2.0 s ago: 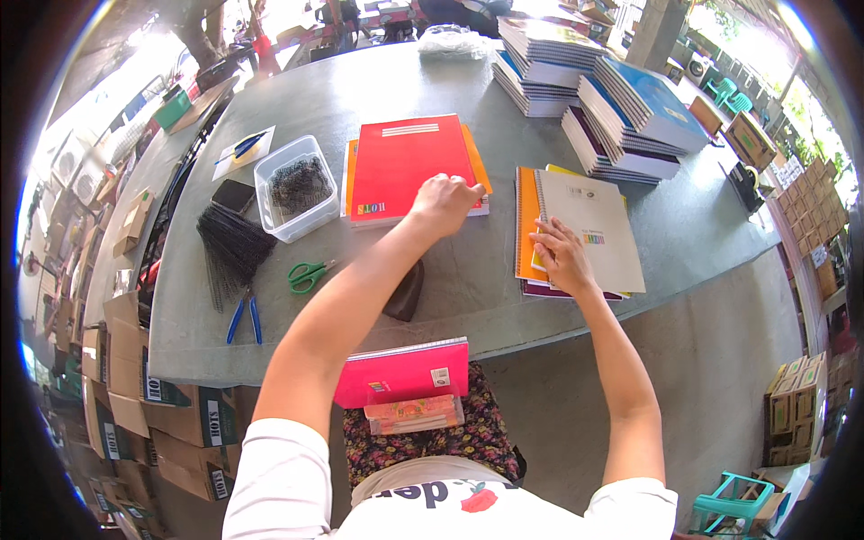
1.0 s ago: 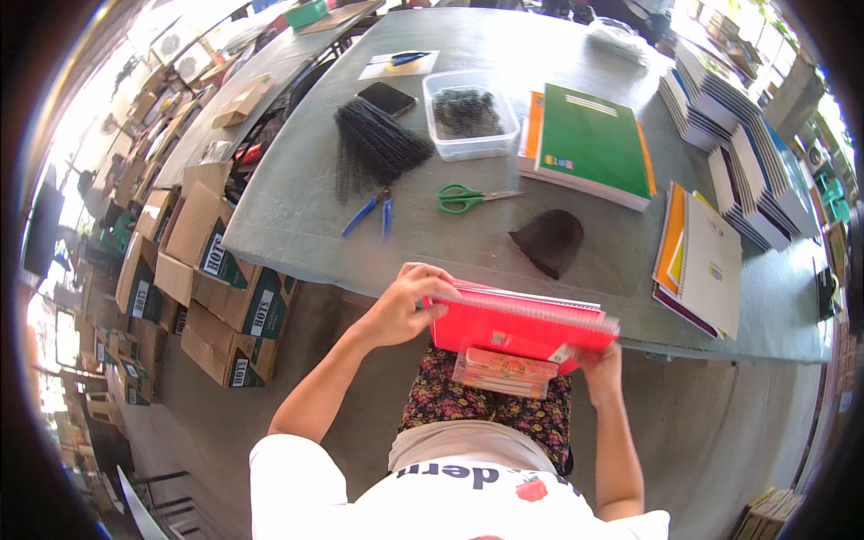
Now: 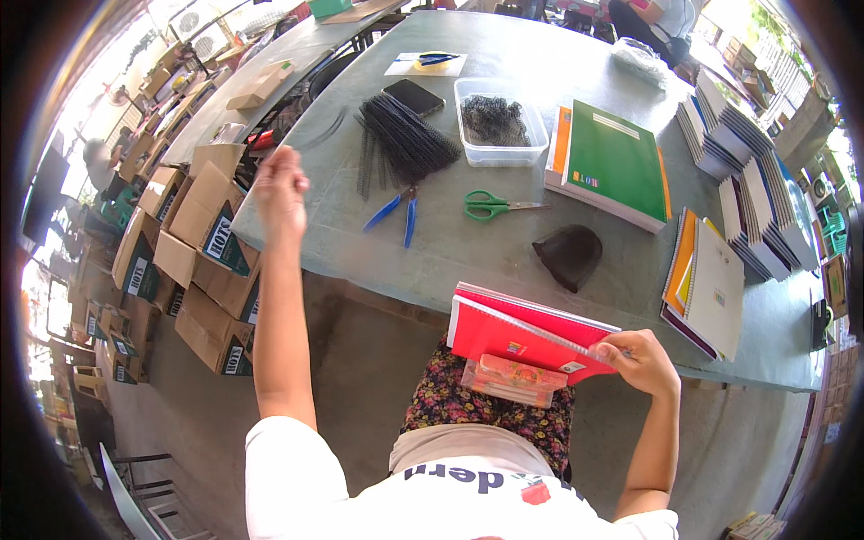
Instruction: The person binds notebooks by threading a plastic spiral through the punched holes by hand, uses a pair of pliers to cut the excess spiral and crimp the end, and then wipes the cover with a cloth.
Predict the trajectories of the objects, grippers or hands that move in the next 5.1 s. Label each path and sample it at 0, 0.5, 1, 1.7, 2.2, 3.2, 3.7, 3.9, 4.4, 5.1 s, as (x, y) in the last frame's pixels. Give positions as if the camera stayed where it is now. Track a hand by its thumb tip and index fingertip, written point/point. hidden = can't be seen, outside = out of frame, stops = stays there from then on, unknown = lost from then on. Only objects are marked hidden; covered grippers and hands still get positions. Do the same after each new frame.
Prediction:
red notebook: (529, 343) (544, 347) (563, 344) (559, 343) (556, 343) (558, 345) (518, 342) (524, 344) stops
dark wiping pad: (570, 255) (570, 255) (570, 255) (570, 255) (570, 255) (580, 264) (465, 349) (469, 342) (463, 320) (483, 308)
black plastic spiral: (321, 132) (378, 219) (444, 316) (449, 308) (433, 305) (425, 299) (421, 296) (436, 295) (450, 298) (468, 300)
left hand: (282, 157)/(284, 154) (437, 360)/(434, 304) (439, 323)/(439, 310) (452, 306)/(444, 305) (441, 319)/(444, 300) (587, 267)/(599, 224) (443, 336)/(458, 317) (449, 322)/(458, 303) (435, 319)/(442, 304) (477, 321)/(490, 308)
right hand: (592, 348)/(593, 347) (463, 330)/(479, 318) (472, 314)/(467, 308) (471, 321)/(464, 311) (466, 323)/(463, 311) (478, 313)/(476, 305) (530, 339)/(536, 329) (551, 348)/(552, 337) stops

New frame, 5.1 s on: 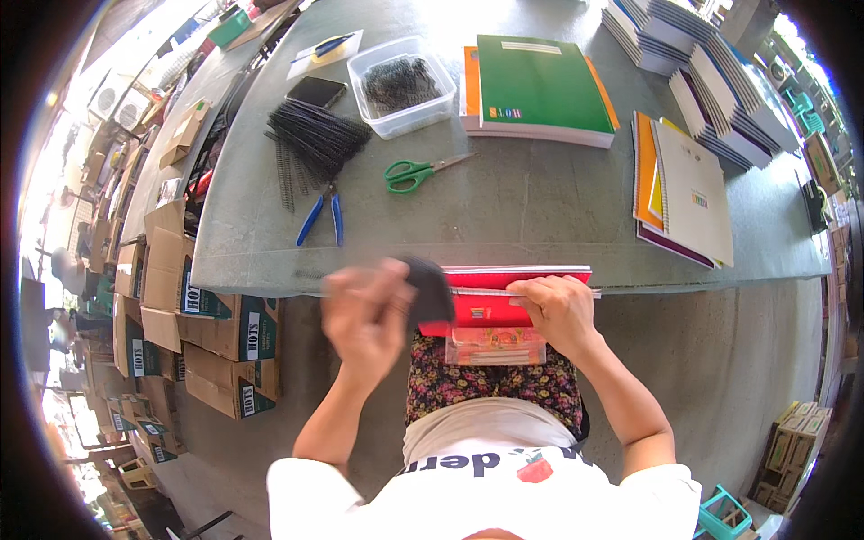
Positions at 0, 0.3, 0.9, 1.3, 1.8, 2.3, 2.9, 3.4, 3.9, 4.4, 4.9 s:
red notebook: (489, 310) (492, 310) (526, 309) (548, 307) (475, 297) (498, 305) (495, 313) (513, 312) (501, 306) stops
dark wiping pad: (424, 292) (437, 292) (485, 344) (504, 307) (531, 319) (547, 341) (514, 212) stops
blue-handled pliers: (324, 213) (324, 213) (324, 213) (324, 213) (324, 213) (324, 213) (324, 213) (324, 213) (346, 282) (386, 306) (387, 337)
black plastic spiral: (405, 288) (409, 273) (452, 284) (472, 277) (509, 277) (522, 282) (493, 291) (508, 286) (471, 280) (479, 282) (486, 283)
left hand: (423, 305)/(429, 290) (433, 304)/(444, 285) (473, 322)/(485, 308) (475, 293)/(486, 278) (506, 298)/(515, 288) (542, 302)/(557, 291) (565, 307)/(570, 300) (504, 254)/(497, 215) (351, 294)/(349, 280) (390, 318)/(386, 317) (390, 326)/(414, 329)
right hand: (514, 301)/(512, 292) (512, 301)/(508, 291) (558, 304)/(554, 294) (550, 297)/(542, 287) (556, 287)/(536, 287) (574, 275)/(536, 282) (545, 307)/(537, 302) (557, 307)/(553, 282) (398, 290)/(396, 279) (405, 288)/(385, 284) (407, 286)/(418, 279)

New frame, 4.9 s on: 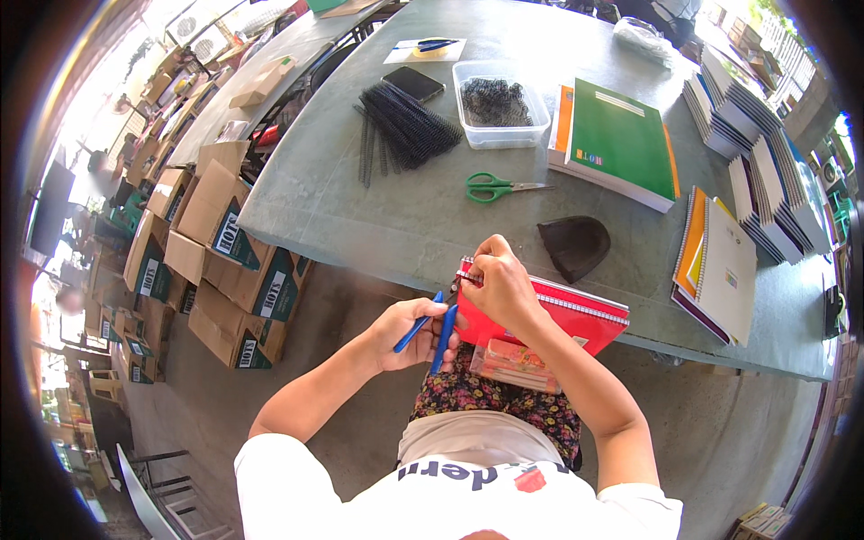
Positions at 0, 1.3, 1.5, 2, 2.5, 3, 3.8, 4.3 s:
red notebook: (556, 324) (743, 262) (758, 263) (725, 275) stops
pink notebook: (574, 294) (574, 294) (574, 294) (574, 294) (552, 317) (555, 326) (557, 327) (566, 328)
blue-handled pliers: (435, 324) (421, 232) stops
black plastic spiral: (543, 298) (808, 262) (780, 261) (698, 257) (698, 257) hidden hidden hidden
black plastic spiral: hidden hidden (363, 144) (338, 129) (353, 284) (452, 293) stops
left hand: (441, 315)/(460, 325) (371, 180)/(364, 183) (362, 168)/(352, 172) (314, 155)/(309, 155) (270, 216)/(278, 193) (452, 297)/(446, 289) (454, 291)/(454, 280) (452, 304)/(449, 291)
right hand: (465, 284)/(476, 280) (792, 295)/(792, 273) (784, 302)/(788, 289) (644, 289)/(637, 281) (482, 280)/(485, 259) (462, 297)/(481, 293) (472, 299)/(472, 291) (472, 302)/(464, 290)

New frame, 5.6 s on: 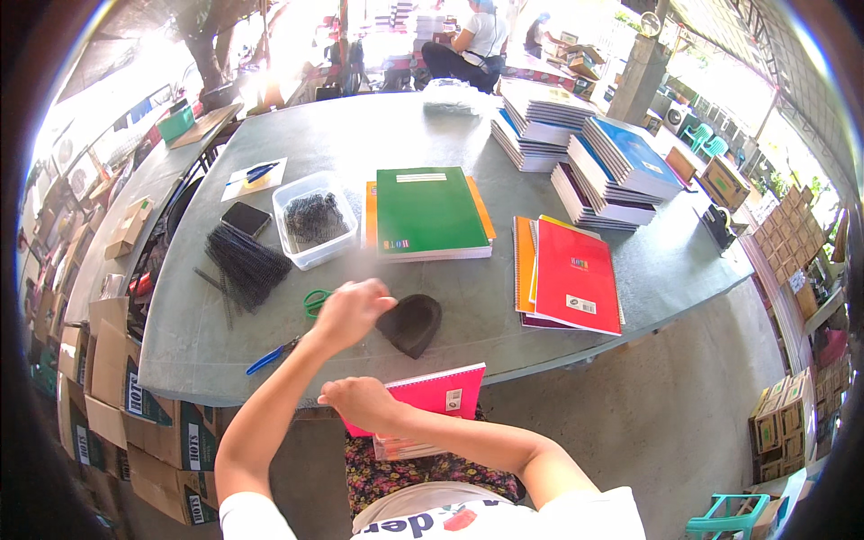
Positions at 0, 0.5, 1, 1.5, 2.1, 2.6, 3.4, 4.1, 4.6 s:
pink notebook: (425, 397) (392, 403) (390, 406) (392, 406) (403, 405) (416, 403) (380, 404) (419, 402) (369, 403)
dark wiping pad: (412, 324) (327, 410) (348, 422) (363, 436) (342, 388) (372, 377) (450, 415) (417, 314) (417, 314)
black plastic spiral: (308, 401) (313, 381) (307, 393) (336, 390) (380, 382) (410, 376) (396, 381) (405, 379) (372, 382)
left hand: (390, 311)/(381, 291) (302, 405)/(300, 386) (329, 418)/(330, 407) (347, 418)/(354, 410) (358, 405)/(362, 390) (374, 390)/(377, 375) (426, 396)/(432, 383) (436, 351)/(441, 338) (462, 385)/(463, 374)
right hand: (325, 399)/(327, 390) (392, 391)/(402, 383) (398, 394)/(395, 391) (397, 394)/(392, 389) (443, 393)/(440, 384) (448, 394)/(441, 382) (465, 369)/(437, 385) (447, 383)/(436, 378) (454, 393)/(450, 388)

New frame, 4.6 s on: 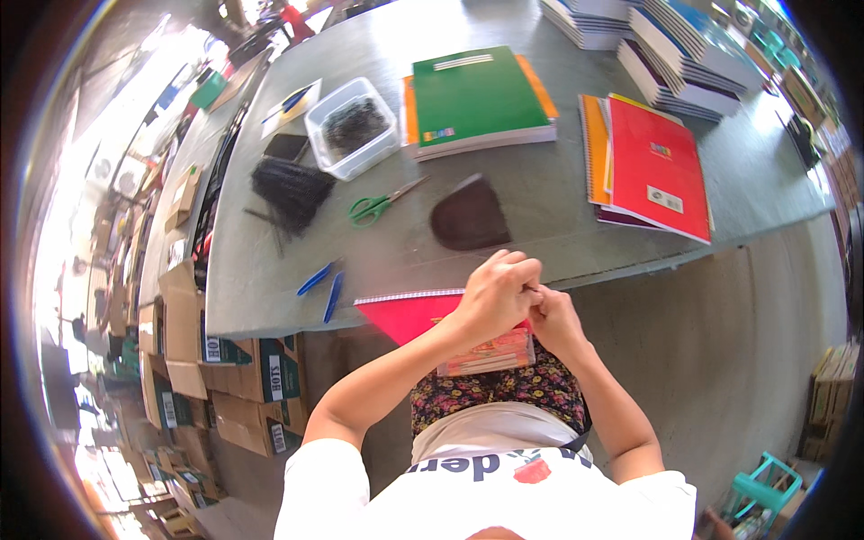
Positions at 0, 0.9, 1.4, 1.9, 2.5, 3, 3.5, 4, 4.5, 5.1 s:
pink notebook: (425, 316) (445, 316) (458, 310) (439, 315) (495, 254) (683, 144) (651, 167) stops
green notebook: (477, 94) (477, 94) (477, 94) (477, 94) (477, 94) (477, 94) (468, 87) (477, 197) (493, 267) (463, 277)
light blue notebook: hidden hidden hidden hidden hidden hidden hidden (476, 263) (499, 307) (426, 320)
blue-handled pliers: (325, 285) (363, 331) (365, 340) (344, 350) (331, 269) (319, 264) stops
black plastic spiral: (425, 293) (446, 281) (458, 276) (426, 290) (514, 189) (631, 131) (603, 161) stops
black plastic spiral: hidden hidden hidden hidden hidden hidden (254, 221) (254, 221) (254, 221) (265, 251)
left hand: (528, 293)/(529, 280) (368, 336)/(378, 325) (368, 331)/(390, 330) (352, 340)/(374, 329) (341, 279)/(325, 260) (385, 226)/(366, 199) (465, 128)/(467, 114) (380, 296)/(378, 263) (304, 273)/(307, 265) (265, 252)/(259, 245)
right hand: (521, 302)/(517, 295) (380, 298)/(358, 293) (386, 297)/(385, 287) (347, 214)/(346, 204) (536, 240)/(527, 214) (642, 148)/(625, 129) (591, 195)/(590, 177) (542, 313)/(541, 284) (539, 335)/(538, 308) (432, 304)/(426, 278)

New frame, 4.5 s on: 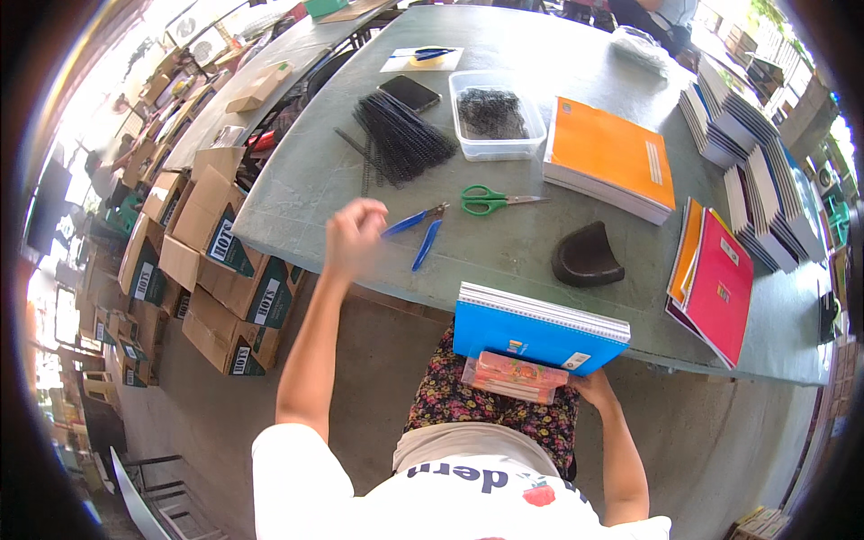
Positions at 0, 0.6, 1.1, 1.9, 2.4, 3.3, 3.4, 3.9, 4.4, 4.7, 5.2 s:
light blue notebook: (535, 340) (505, 331) (554, 352) (560, 352) (556, 354) (558, 345) (555, 345) (558, 353) (523, 339) stops
dark wiping pad: (586, 256) (586, 256) (586, 256) (586, 256) (586, 256) (586, 256) (589, 258) (459, 361) (465, 317) (475, 346) (497, 338)
black plastic spiral: (354, 144) (350, 183) (221, 248) (454, 318) (453, 314) (457, 286) (453, 289) (436, 303) (440, 283) (443, 296) (460, 295)
left hand: (385, 225)/(391, 219) (343, 182)/(338, 172) (204, 234)/(219, 218) (455, 321)/(452, 321) (453, 302)/(449, 313) (533, 265)/(533, 242) (571, 256)/(583, 223) (418, 351)/(421, 329) (427, 324)/(438, 310) (444, 331)/(459, 319) (461, 333)/(480, 315)
right hand: (559, 381)/(568, 357) (517, 319)/(525, 293) (496, 342)/(483, 321) (475, 322)/(472, 311) (476, 324)/(474, 315) (465, 313)/(471, 309) (469, 312)/(474, 302) (490, 334)/(504, 330) (567, 343)/(563, 336) (556, 340)/(554, 333) (554, 341)/(551, 336)

